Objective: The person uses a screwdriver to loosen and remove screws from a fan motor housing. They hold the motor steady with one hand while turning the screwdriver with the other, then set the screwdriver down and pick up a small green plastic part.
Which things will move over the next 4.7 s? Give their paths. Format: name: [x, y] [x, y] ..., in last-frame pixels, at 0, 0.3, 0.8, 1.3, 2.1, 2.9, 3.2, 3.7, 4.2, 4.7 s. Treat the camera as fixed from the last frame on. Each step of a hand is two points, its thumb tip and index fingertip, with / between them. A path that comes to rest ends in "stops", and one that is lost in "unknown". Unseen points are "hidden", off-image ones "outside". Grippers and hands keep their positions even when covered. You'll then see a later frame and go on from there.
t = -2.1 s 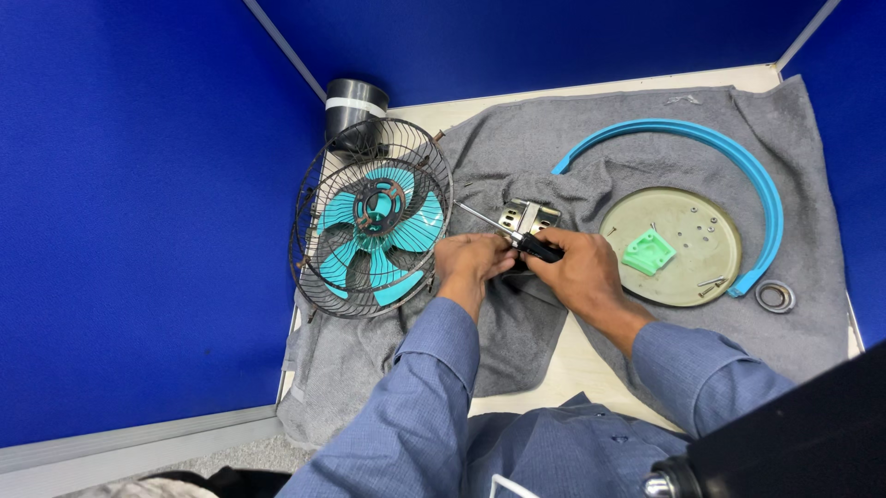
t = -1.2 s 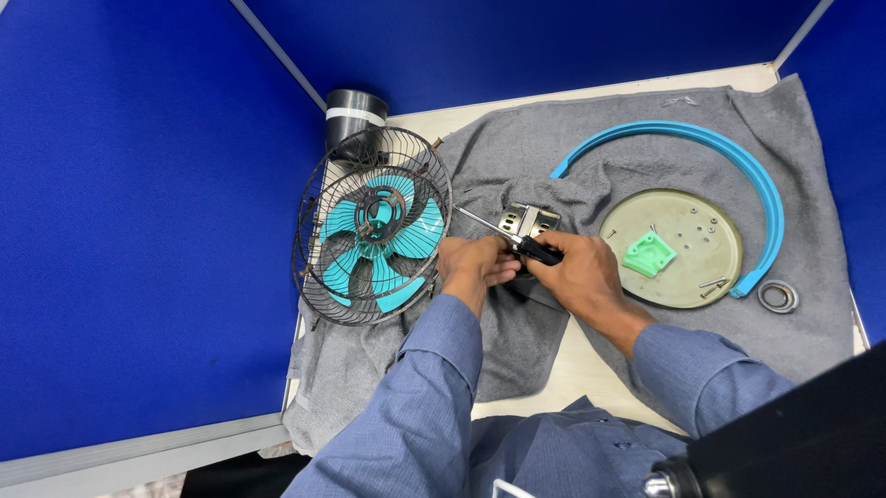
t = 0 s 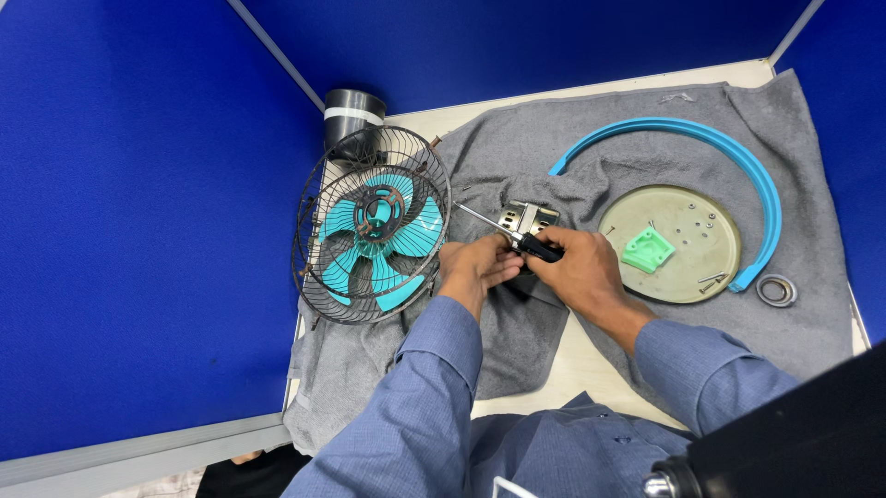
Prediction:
black-handled screwdriver: [523, 241] [524, 240] [523, 242] [524, 242] [530, 237] [545, 233] [546, 241] stops
metal fan motor: [526, 230] [524, 229] [528, 231] [527, 231] [536, 227] [547, 227] [547, 231] [543, 228] [546, 232] [546, 236]
left hand: [503, 236]/[505, 248] [505, 231]/[504, 248] [506, 244]/[505, 252] [506, 233]/[510, 251] [513, 233]/[507, 249] [531, 250]/[531, 238] [530, 254]/[531, 242] [531, 246]/[529, 237] [529, 257]/[534, 246] [530, 262]/[530, 247]
right hand: [530, 258]/[533, 245] [531, 256]/[536, 242] [531, 259]/[533, 246] [532, 256]/[534, 243] [534, 255]/[541, 241] [544, 249]/[556, 238] [545, 256]/[555, 248] [543, 251]/[555, 243] stops

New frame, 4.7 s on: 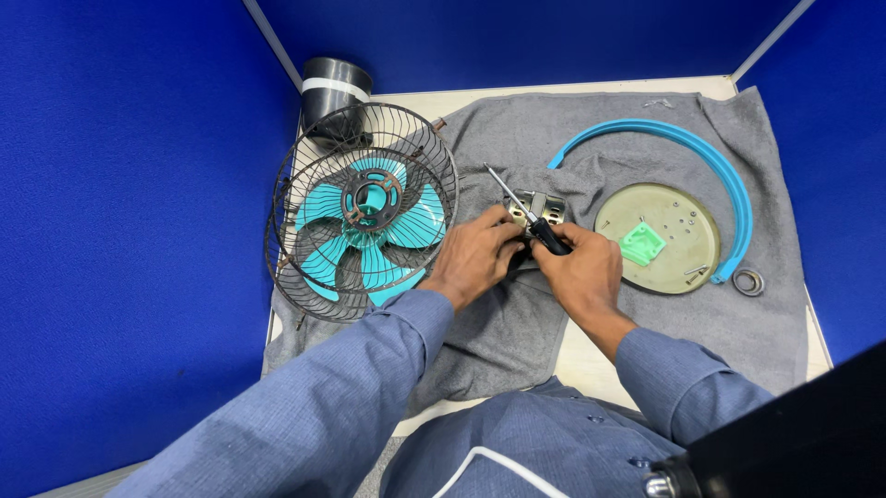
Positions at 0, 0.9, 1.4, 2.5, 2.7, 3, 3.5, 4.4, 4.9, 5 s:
black-handled screwdriver: [537, 225] [540, 218] [566, 219] [628, 247] [610, 247] stops
left hand: [519, 247]/[519, 232] [511, 234]/[517, 225] [516, 235]/[518, 223] [515, 227]/[524, 188] [512, 223]/[517, 193] [515, 237]/[517, 221] stops
right hand: [536, 243]/[549, 229] [536, 242]/[541, 237] [569, 244]/[555, 235] [667, 246]/[651, 246] [648, 249]/[635, 247] [647, 252]/[634, 249] [660, 255]/[648, 254] [657, 251]/[644, 252] stops

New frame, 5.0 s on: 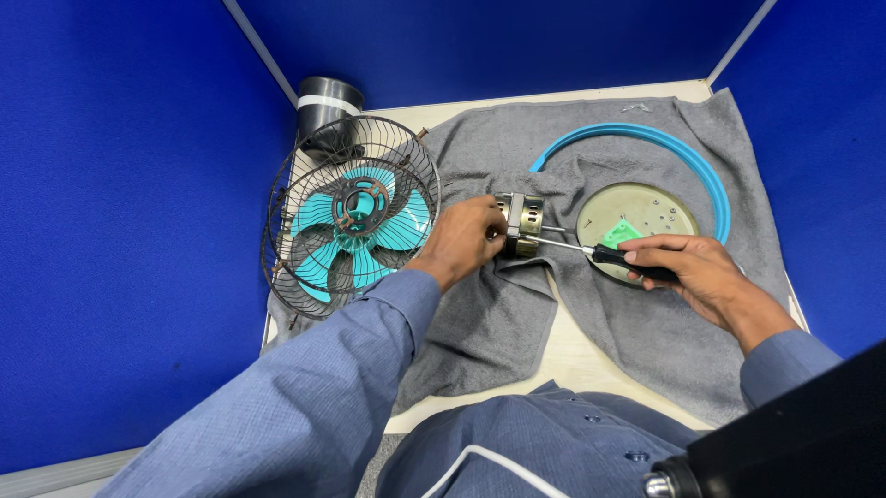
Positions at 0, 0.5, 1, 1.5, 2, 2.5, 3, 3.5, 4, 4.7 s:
left hand: [498, 239]/[500, 233] [493, 243]/[494, 232] [500, 232]/[493, 221] [499, 244]/[493, 234] [497, 242]/[493, 236] [500, 243]/[497, 228] [508, 245]/[504, 234] [503, 228]/[498, 232] [499, 228]/[493, 237] [498, 217]/[495, 227]
right hand: [634, 256]/[623, 250] [641, 239]/[628, 243] [645, 228]/[622, 248] [628, 264]/[622, 247] [638, 240]/[628, 244] [645, 246]/[622, 257] [643, 273]/[632, 263] [634, 269]/[630, 252] [635, 263]/[630, 257] [648, 270]/[650, 249]

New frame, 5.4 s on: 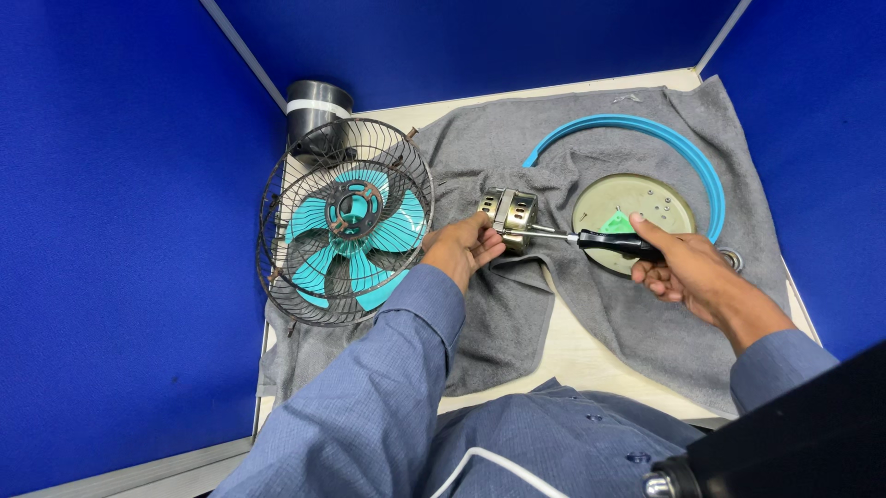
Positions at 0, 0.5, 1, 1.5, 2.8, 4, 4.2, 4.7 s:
black-handled screwdriver: [583, 239] [580, 243] [584, 245] [582, 249] [557, 232] stops
left hand: [486, 218]/[483, 229] [486, 216]/[484, 227] [489, 218]/[486, 228] [488, 215]/[486, 225] [467, 216]/[469, 226] stops
right hand: [633, 221]/[631, 262] [641, 218]/[639, 267] [635, 227]/[623, 242] [632, 248]/[623, 255] [595, 249]/[589, 229] stops

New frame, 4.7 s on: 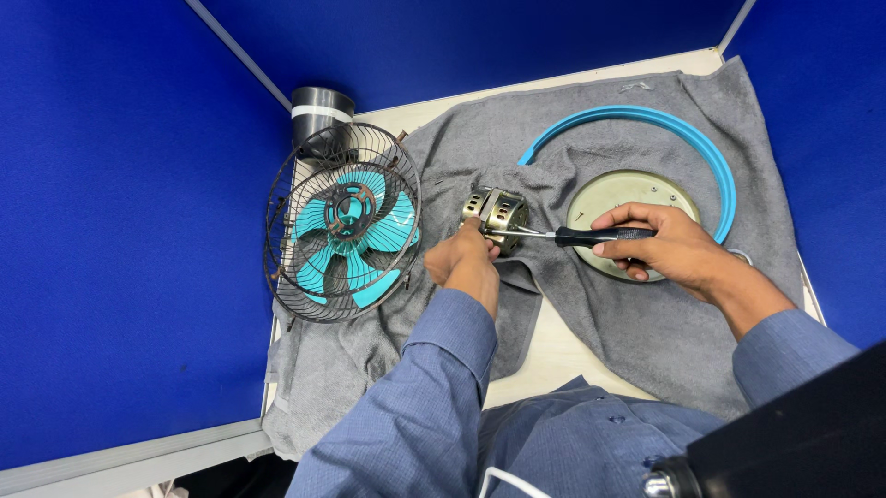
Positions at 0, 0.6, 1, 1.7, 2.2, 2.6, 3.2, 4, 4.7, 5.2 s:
left hand: [473, 214]/[477, 234] [473, 216]/[475, 232] [475, 214]/[480, 228] [472, 218]/[476, 232] [472, 219]/[472, 230] [472, 217]/[471, 232] [472, 216]/[472, 230] [466, 233]/[464, 225] [465, 230]/[465, 221] [466, 231]/[471, 207]
right hand: [598, 255]/[595, 235] [599, 255]/[595, 237] [600, 257]/[594, 236] [603, 234]/[596, 237] [619, 212]/[593, 229] [597, 254]/[596, 222] [597, 257]/[594, 228] [596, 240]/[593, 230] [610, 222]/[599, 243] [612, 226]/[598, 239]

